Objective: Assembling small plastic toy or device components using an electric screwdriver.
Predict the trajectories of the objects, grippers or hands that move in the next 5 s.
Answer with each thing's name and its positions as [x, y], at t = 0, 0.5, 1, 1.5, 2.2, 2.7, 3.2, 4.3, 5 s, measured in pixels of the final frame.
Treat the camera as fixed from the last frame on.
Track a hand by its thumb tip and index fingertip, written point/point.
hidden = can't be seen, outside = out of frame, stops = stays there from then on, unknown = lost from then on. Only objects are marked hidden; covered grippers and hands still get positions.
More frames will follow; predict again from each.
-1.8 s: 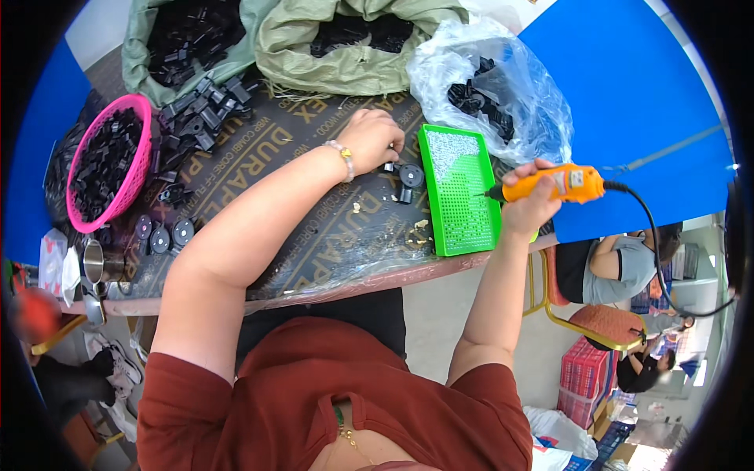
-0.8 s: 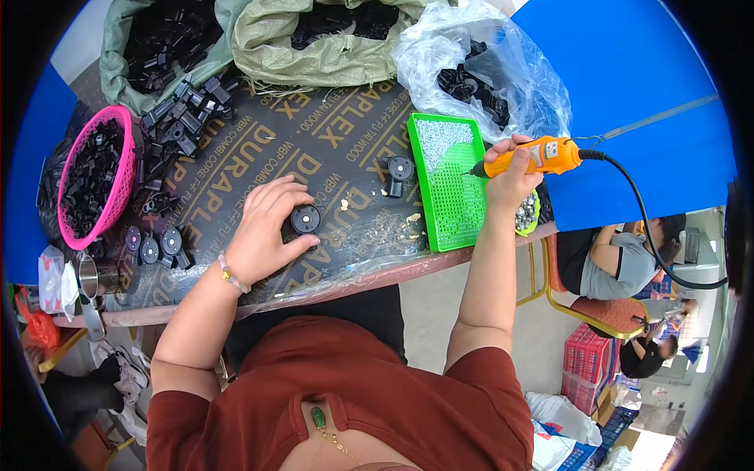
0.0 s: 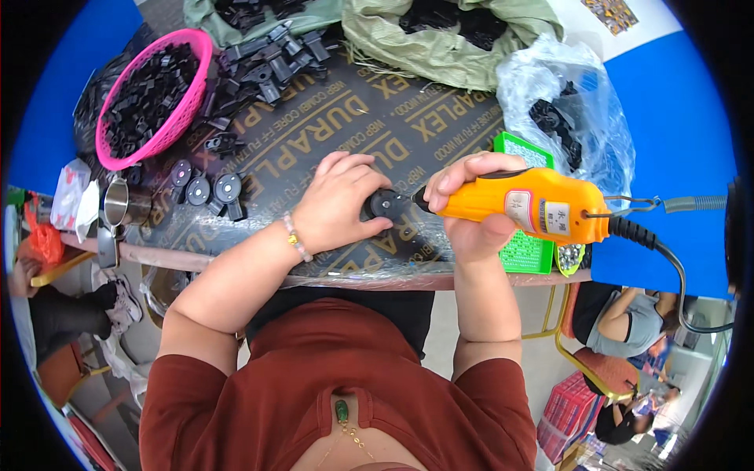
orange electric screwdriver: [518, 203] [483, 190] [547, 187] [607, 204] [593, 246] [518, 217] [485, 186] [605, 213] [617, 243]
left hand: [382, 223]/[387, 187] [383, 224]/[386, 190] [382, 225]/[384, 190] [385, 228]/[390, 192] [390, 226]/[399, 189] [386, 214]/[387, 206] [392, 228]/[391, 192] [388, 226]/[389, 193] [390, 232]/[396, 188]
right hand: [512, 231]/[479, 159] [489, 214]/[458, 156] [540, 195]/[512, 151] [599, 185]/[594, 181] [599, 279]/[572, 199] [556, 256]/[497, 172] [495, 207]/[467, 152] [600, 196]/[595, 190] [621, 249]/[608, 204]

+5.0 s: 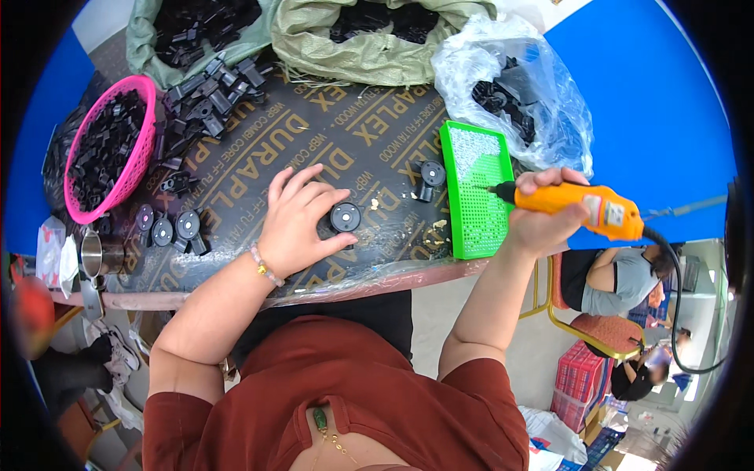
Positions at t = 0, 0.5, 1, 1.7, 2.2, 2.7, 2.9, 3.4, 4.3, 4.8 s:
orange electric screwdriver: [574, 206] [445, 206] [436, 202] [424, 210] [499, 201] [527, 255] stops
round black plastic component: [344, 218] [346, 216] [349, 217] [351, 217] [317, 241] [171, 236] [172, 248] [163, 286] hidden hidden
bunch of round black plastic components: [166, 227] [166, 227] [166, 227] [166, 227] [166, 227] [166, 227] [179, 236] [164, 276] [186, 335] [179, 324]
left hand: [347, 240]/[344, 196] [348, 238]/[347, 197] [349, 237]/[348, 201] [350, 234]/[350, 201] [317, 253]/[308, 219] [184, 246]/[165, 206] [189, 260]/[172, 225] [178, 292]/[162, 267] [173, 326]/[171, 328] [174, 324]/[186, 316]
right hand: [583, 211]/[563, 169] [454, 238]/[413, 174] [446, 230]/[411, 169] [410, 239]/[393, 177] [511, 206]/[481, 159] [313, 264]/[337, 207] [211, 262]/[193, 202] [191, 270]/[167, 246] [191, 331]/[191, 326] [184, 340]/[181, 318]

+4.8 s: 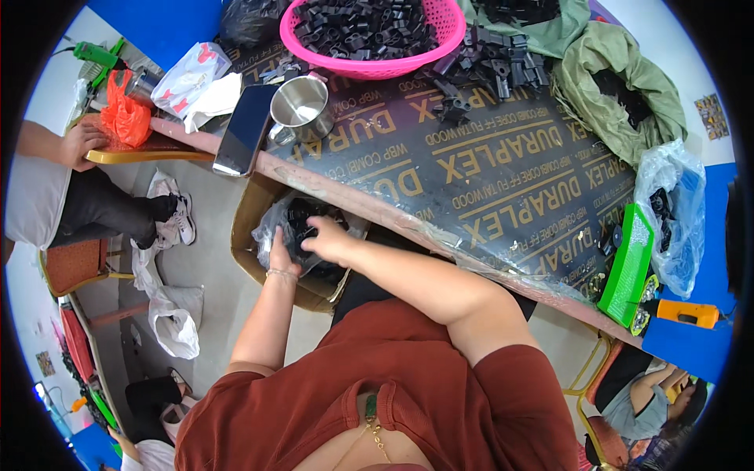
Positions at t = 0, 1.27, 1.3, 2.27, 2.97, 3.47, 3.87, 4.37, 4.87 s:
orange electric screwdriver: [684, 313] [684, 313] [684, 313] [685, 311] [679, 283] [689, 307] [674, 271] [669, 268] [664, 256]
round black plastic component: [615, 237] [615, 237] [615, 237] [615, 237] [606, 234] [568, 233] stops
left hand: [282, 227]/[298, 226] [367, 292]/[363, 281] [367, 299]/[366, 285] [477, 466]/[534, 426] [601, 241]/[606, 231] [557, 252]/[580, 222] [564, 234]/[578, 222] [565, 238]/[571, 230] [559, 250]/[573, 224]
right hand: [300, 250]/[306, 227] [402, 266]/[391, 255] [430, 263]/[423, 253] [674, 298]/[682, 292] [679, 266]/[676, 265] [692, 307]/[691, 286] [678, 289]/[670, 243] [676, 286]/[667, 242] [666, 257]/[656, 228]

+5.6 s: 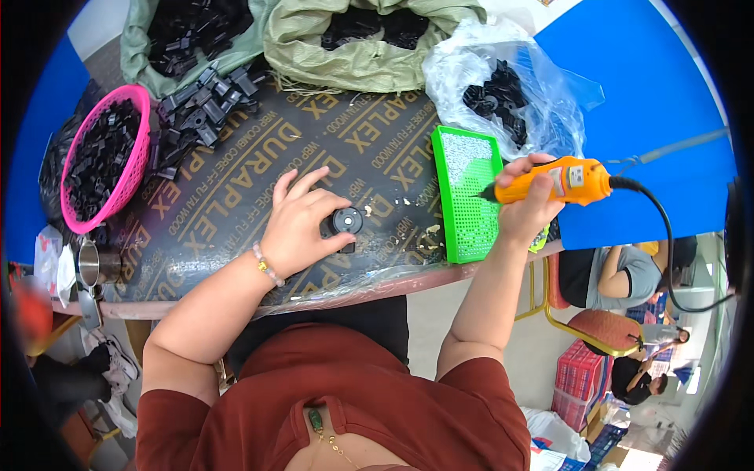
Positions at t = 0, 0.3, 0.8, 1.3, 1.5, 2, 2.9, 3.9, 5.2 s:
orange electric screwdriver: [554, 183] [555, 186] [556, 188] [467, 190] [444, 179] [432, 182] [554, 196] [466, 220] [516, 229]
round black plastic component: [346, 221] [349, 220] [349, 220] [350, 219] [350, 220] [351, 220] [348, 219] [350, 221] [185, 345]
left hand: [347, 239]/[346, 207] [346, 238]/[346, 207] [345, 239]/[346, 205] [349, 238]/[348, 205] [353, 237]/[349, 207] [353, 238]/[350, 209] [344, 236]/[347, 204] [351, 238]/[353, 223] [188, 353]/[192, 337]
right hand: [541, 171]/[538, 158] [547, 170]/[543, 167] [553, 172]/[547, 168] [474, 213]/[429, 155] [438, 199]/[409, 146] [395, 201]/[392, 159] [551, 182]/[542, 174] [488, 256]/[439, 183] [539, 233]/[504, 190]

